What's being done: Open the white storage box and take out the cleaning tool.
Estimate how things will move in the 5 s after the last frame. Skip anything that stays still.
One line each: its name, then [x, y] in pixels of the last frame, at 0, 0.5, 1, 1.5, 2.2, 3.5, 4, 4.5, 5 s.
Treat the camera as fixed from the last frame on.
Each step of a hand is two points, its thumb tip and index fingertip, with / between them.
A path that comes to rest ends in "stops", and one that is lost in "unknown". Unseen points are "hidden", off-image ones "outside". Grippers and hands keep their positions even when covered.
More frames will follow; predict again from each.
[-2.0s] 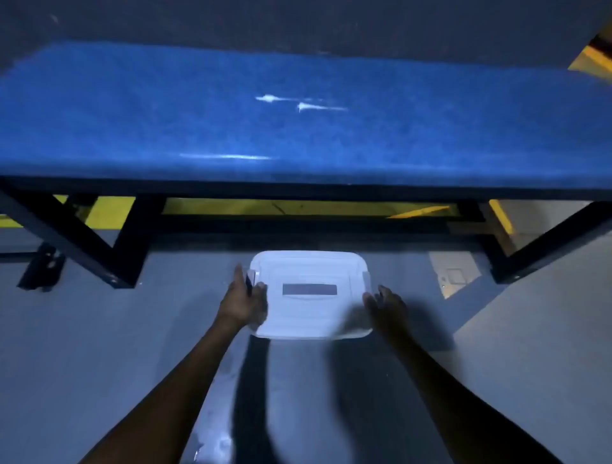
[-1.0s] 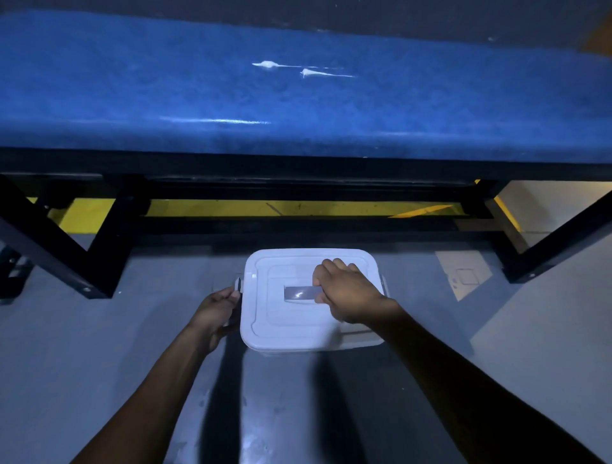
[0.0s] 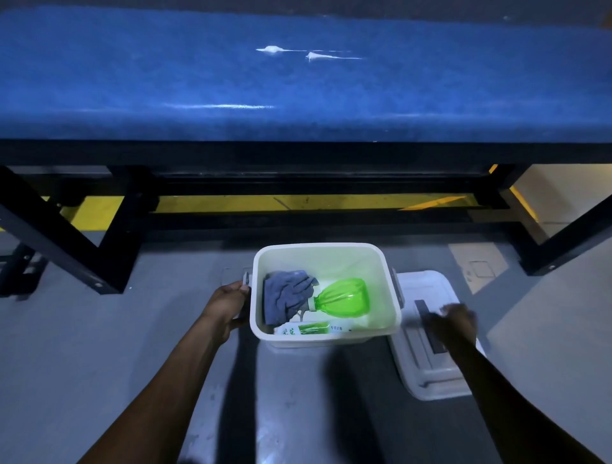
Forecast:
white box lid with gray handle: [433, 331] [415, 334] stops
blue cleaning cloth: [286, 295] [280, 295] [225, 242] [207, 302] [140, 330] [140, 330] [140, 330] [140, 330] [156, 310]
green spray bottle: [338, 298] [338, 298] [338, 298] [331, 306] [304, 251] [178, 346] [178, 348] stops
white and green tube: [314, 328] [314, 328] [314, 328] [314, 328] [314, 328] [318, 293] [206, 347] [242, 352] [243, 360]
left hand: [249, 285]/[261, 290] [237, 290]/[249, 289] [253, 274]/[238, 214] [216, 330]/[207, 306] [248, 276]/[232, 227] [201, 360]/[169, 340] [199, 366]/[172, 339] [164, 363]/[148, 339] [34, 316]/[48, 289]
right hand: [423, 297]/[440, 321] [284, 315]/[274, 284] [254, 233]/[250, 217] [317, 305]/[315, 285] [298, 255]/[306, 237] [336, 296]/[336, 289] [195, 390]/[220, 391] [223, 370]/[243, 348] [206, 307]/[206, 288]

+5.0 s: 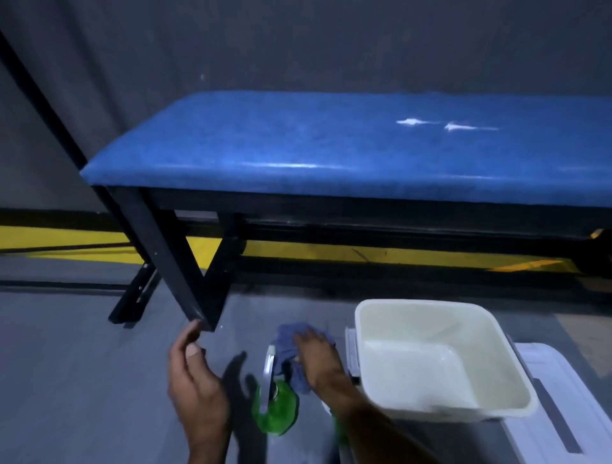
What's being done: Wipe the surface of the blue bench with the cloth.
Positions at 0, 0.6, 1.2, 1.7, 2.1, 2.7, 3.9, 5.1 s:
blue cleaning cloth: [298, 354] outside [543, 78] [541, 75] [463, 72] [556, 84] [474, 68] [512, 28]
left hand: [187, 345]/[197, 321] [351, 128]/[342, 113] [347, 124]/[338, 105] [333, 121]/[324, 106] [334, 124]/[324, 108] stops
right hand: [299, 356]/[298, 335] outside [434, 91]/[464, 106] [484, 140]/[506, 126] [387, 111]/[409, 108] [441, 117]/[473, 107] [409, 124]/[402, 105] [470, 151]/[445, 124]

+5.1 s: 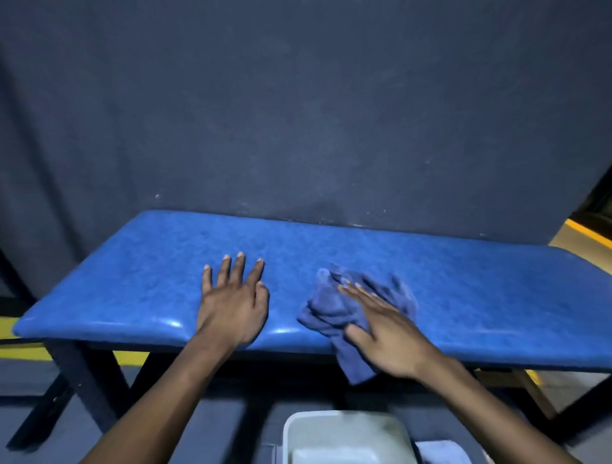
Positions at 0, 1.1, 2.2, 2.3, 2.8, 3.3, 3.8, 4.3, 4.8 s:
blue cleaning cloth: [354, 314] [344, 264] [340, 296] [321, 274] [326, 314] [357, 282] [330, 269] [345, 269] [349, 304]
left hand: [260, 283]/[258, 257] [262, 281]/[261, 256] [364, 290]/[344, 261] [340, 262]/[326, 245] [343, 299]/[344, 281] [386, 271]/[380, 258] [346, 267]/[340, 253] [363, 260]/[356, 247] [358, 312]/[353, 275]
right hand: [360, 326]/[350, 286] [312, 262]/[316, 252] [427, 288]/[428, 271] [428, 287]/[428, 269] [426, 288]/[426, 270] [428, 287]/[429, 268] [427, 287]/[429, 268] [427, 286]/[427, 268] [376, 280]/[367, 255]

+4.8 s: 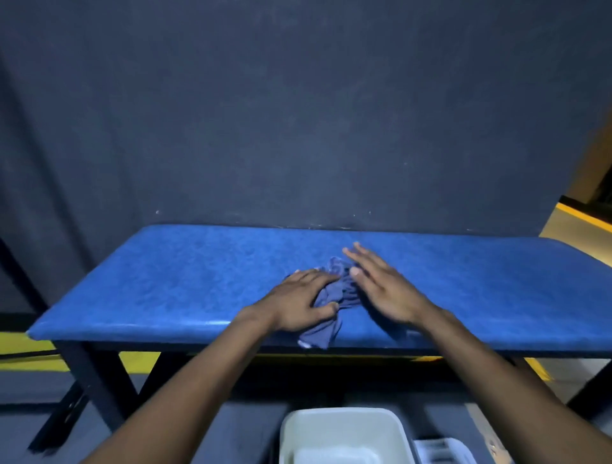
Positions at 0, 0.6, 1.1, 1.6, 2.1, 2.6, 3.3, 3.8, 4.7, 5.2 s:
blue cleaning cloth: [327, 299] [342, 266] [343, 287] [331, 272] [346, 277] [327, 300] [310, 280] [336, 273] [287, 266] [354, 278]
left hand: [334, 306]/[333, 273] [314, 257]/[307, 247] [290, 275]/[289, 261] [264, 274]/[259, 257] [268, 272]/[263, 254] [267, 273]/[262, 256] [265, 272]/[262, 256] [332, 276]/[318, 260] [287, 260]/[284, 255] [360, 283]/[352, 269]
right hand: [349, 275]/[343, 254] [321, 259]/[322, 247] [363, 272]/[357, 262] [306, 277]/[317, 271] [332, 280]/[336, 283] [316, 286]/[323, 292] [286, 269]/[291, 268] [395, 281]/[393, 264] [399, 281]/[395, 264] [400, 283]/[395, 265]

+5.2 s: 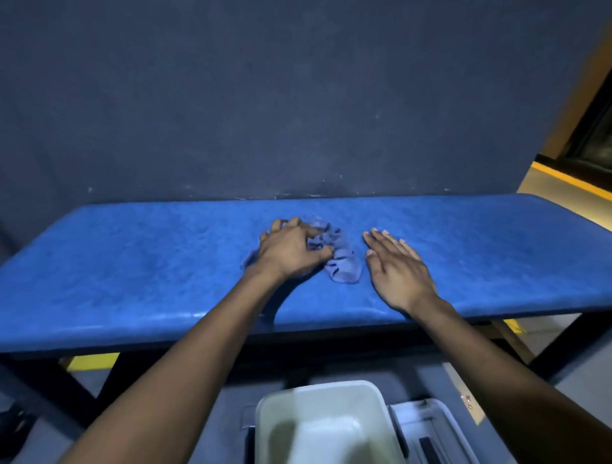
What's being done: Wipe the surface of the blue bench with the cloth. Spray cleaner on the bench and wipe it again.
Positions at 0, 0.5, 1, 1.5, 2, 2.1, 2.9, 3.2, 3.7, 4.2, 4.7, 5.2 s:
blue cleaning cloth: [320, 251] [278, 240] [261, 364] outside outside stops
green spray bottle: outside outside outside outside outside outside [390, 357] [416, 308] [428, 310] [428, 300] [396, 292] [439, 281]
left hand: [329, 256]/[320, 240] [291, 240]/[284, 231] [240, 381]/[245, 355] outside outside outside [228, 281]/[225, 255] stops
right hand: [373, 253]/[368, 232] [371, 252]/[367, 234] [342, 274]/[345, 249] outside outside outside [306, 288]/[322, 303] [337, 253]/[354, 271] [337, 242]/[361, 279] [341, 243]/[361, 271] [315, 234]/[324, 248] [352, 228]/[359, 241]

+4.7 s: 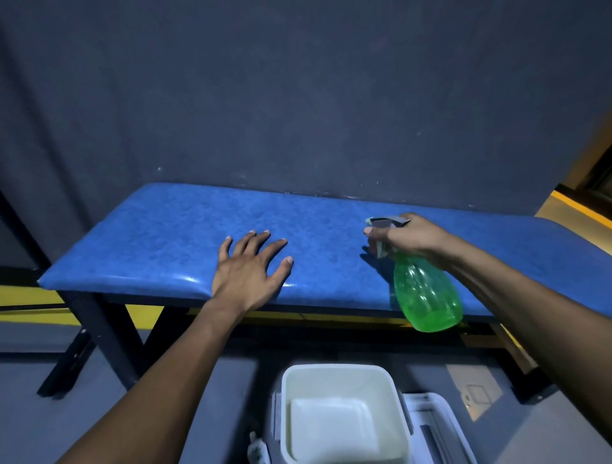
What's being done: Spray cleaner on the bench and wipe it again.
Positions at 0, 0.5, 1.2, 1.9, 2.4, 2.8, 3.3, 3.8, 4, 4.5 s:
blue cleaning cloth: outside outside outside outside outside outside outside [328, 392] [390, 237] [366, 218]
green spray bottle: [424, 287] [462, 282] [425, 312] [241, 452] [221, 453] [220, 453] [220, 453] [220, 453] hidden hidden
left hand: [287, 257]/[282, 239] [287, 257]/[282, 239] [286, 259]/[282, 241] [205, 346]/[222, 330] [189, 408]/[198, 372] [197, 398]/[204, 368] [209, 404]/[218, 372] [263, 272]/[271, 252] [274, 249]/[269, 230] [274, 248]/[266, 224]
right hand: [367, 228]/[372, 241] [396, 227]/[400, 239] [366, 246]/[374, 264] [249, 405]/[260, 406] [216, 435]/[221, 426] [222, 454]/[236, 438] unknown

